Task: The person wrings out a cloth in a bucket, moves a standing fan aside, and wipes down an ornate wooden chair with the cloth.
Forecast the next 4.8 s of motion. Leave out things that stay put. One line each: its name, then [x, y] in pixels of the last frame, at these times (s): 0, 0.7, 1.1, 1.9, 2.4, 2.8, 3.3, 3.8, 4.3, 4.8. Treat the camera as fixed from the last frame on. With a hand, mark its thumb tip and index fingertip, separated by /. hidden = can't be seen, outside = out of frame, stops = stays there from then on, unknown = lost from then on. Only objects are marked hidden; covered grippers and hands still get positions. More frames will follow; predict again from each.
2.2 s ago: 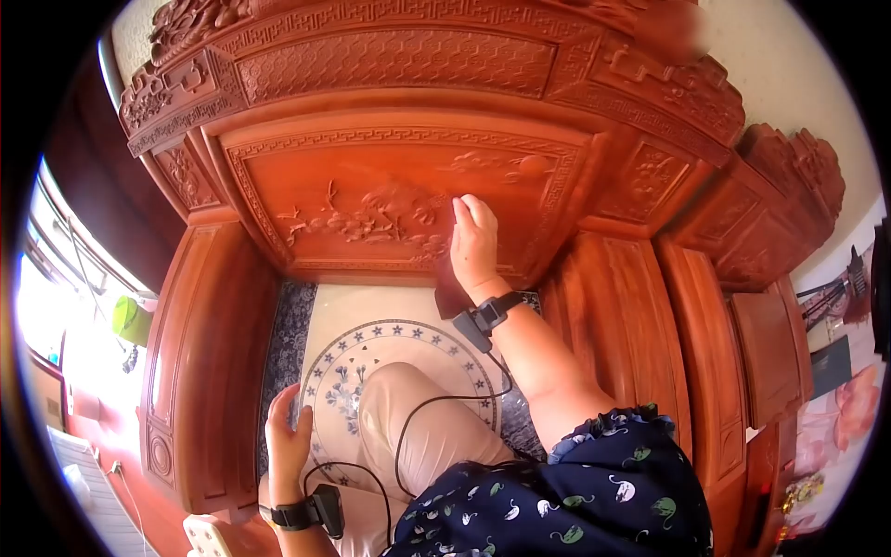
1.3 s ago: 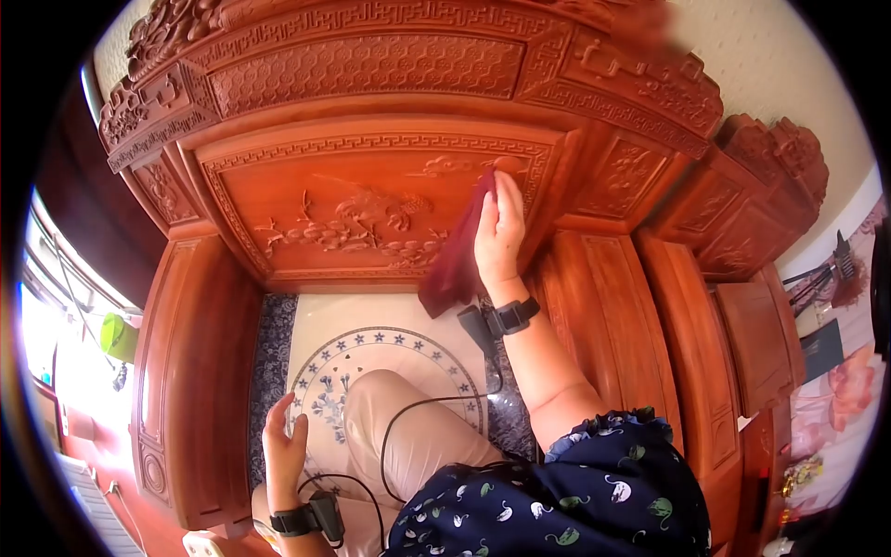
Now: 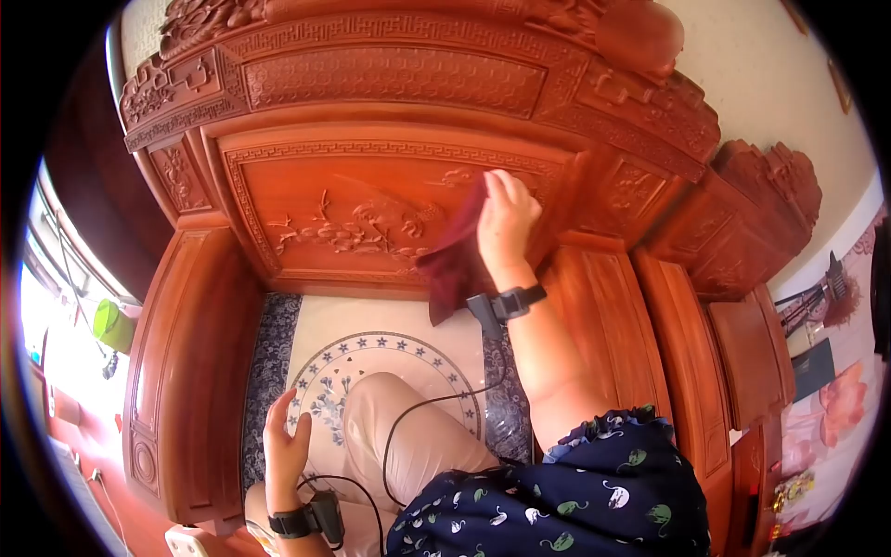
dark red cloth: [457, 258] [453, 262] [442, 285] [463, 289] [480, 276] [432, 263] [437, 226] [441, 238] [440, 233] [450, 233]
left hand: [304, 419]/[293, 394] [310, 419]/[299, 396] [359, 352]/[350, 323] [447, 280]/[446, 274] [462, 280]/[465, 275] [413, 220]/[410, 215] [424, 204]/[426, 182] [419, 205]/[434, 180] [415, 206]/[420, 186] [429, 199]/[441, 178]
right hand: [487, 193]/[486, 176] [473, 193]/[467, 178] [440, 245]/[435, 243] [497, 244]/[480, 241] [514, 240]/[499, 236] [508, 233]/[488, 237] [504, 240]/[487, 245] [499, 245]/[484, 252] stops

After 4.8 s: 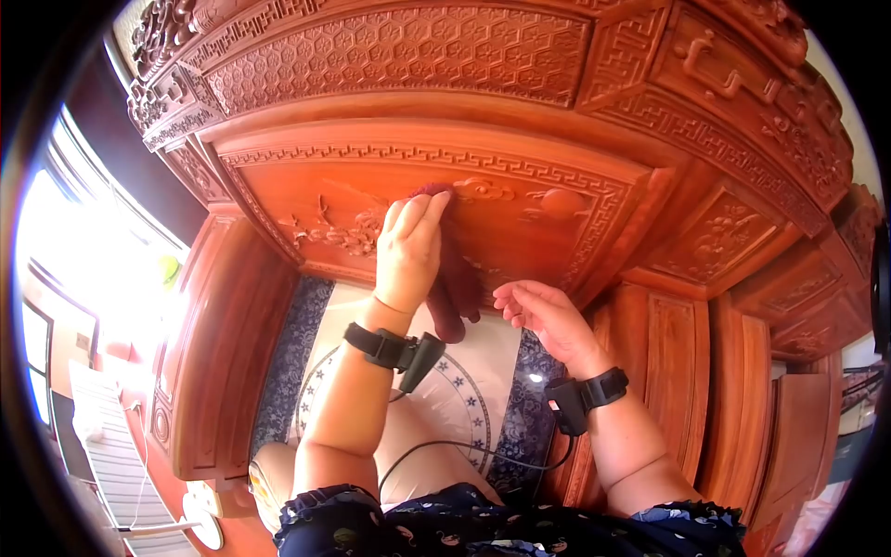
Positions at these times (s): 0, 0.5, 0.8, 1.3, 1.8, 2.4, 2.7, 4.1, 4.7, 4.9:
dark red cloth: [450, 270] [452, 267] [462, 266] [461, 269] [485, 267] [464, 280] [463, 286] [465, 271] stops
left hand: [428, 219]/[441, 193] [432, 219]/[446, 194] [441, 211]/[444, 190] [444, 206]/[465, 180] [463, 199]/[459, 182] [469, 222]/[493, 191] [442, 239]/[441, 218] [436, 206]/[455, 184] [443, 206]/[452, 186] [441, 211]/[446, 194]
right hand: [518, 288]/[499, 295] [515, 292]/[498, 296] [516, 291]/[498, 296] [505, 295]/[489, 303] [503, 297]/[487, 305] [498, 304]/[482, 310] [503, 300]/[486, 309] [497, 307]/[483, 315] [493, 309]/[481, 317] [489, 314]/[478, 320]

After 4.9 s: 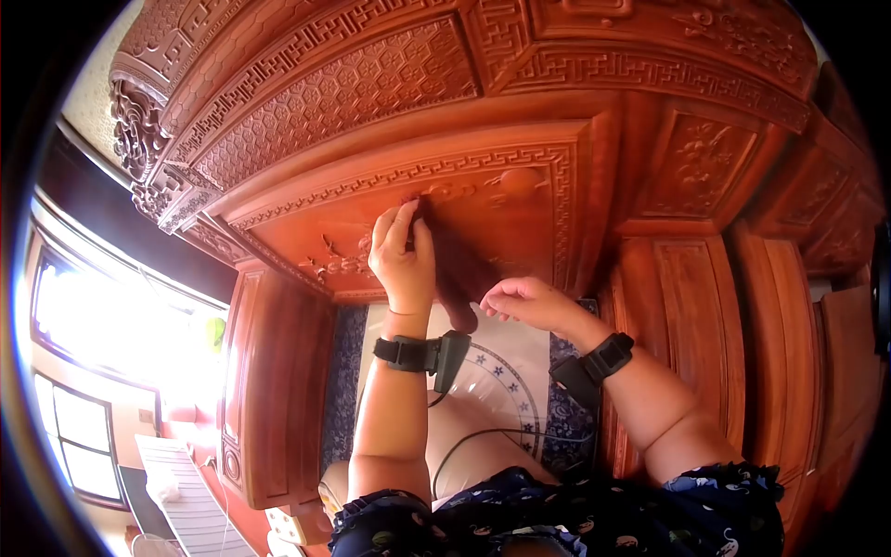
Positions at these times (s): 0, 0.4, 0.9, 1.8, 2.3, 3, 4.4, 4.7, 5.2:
dark red cloth: [451, 267] [460, 277] [478, 269] [492, 260] [470, 247] [515, 250] [495, 261] [515, 252] [502, 259]
left hand: [415, 221]/[414, 205] [423, 226]/[421, 211] [458, 207]/[465, 185] [469, 210]/[475, 190] [415, 205]/[412, 196] [485, 200]/[482, 181] [459, 227]/[465, 209] [485, 202]/[492, 182] [479, 212]/[468, 189]
right hand: [489, 300]/[483, 308] [488, 309]/[482, 312] [487, 312]/[482, 315] [486, 319]/[483, 319] [495, 309]/[488, 313] [493, 313]/[488, 318] [489, 326]/[489, 323] [490, 324]/[488, 323] [500, 284]/[506, 275]

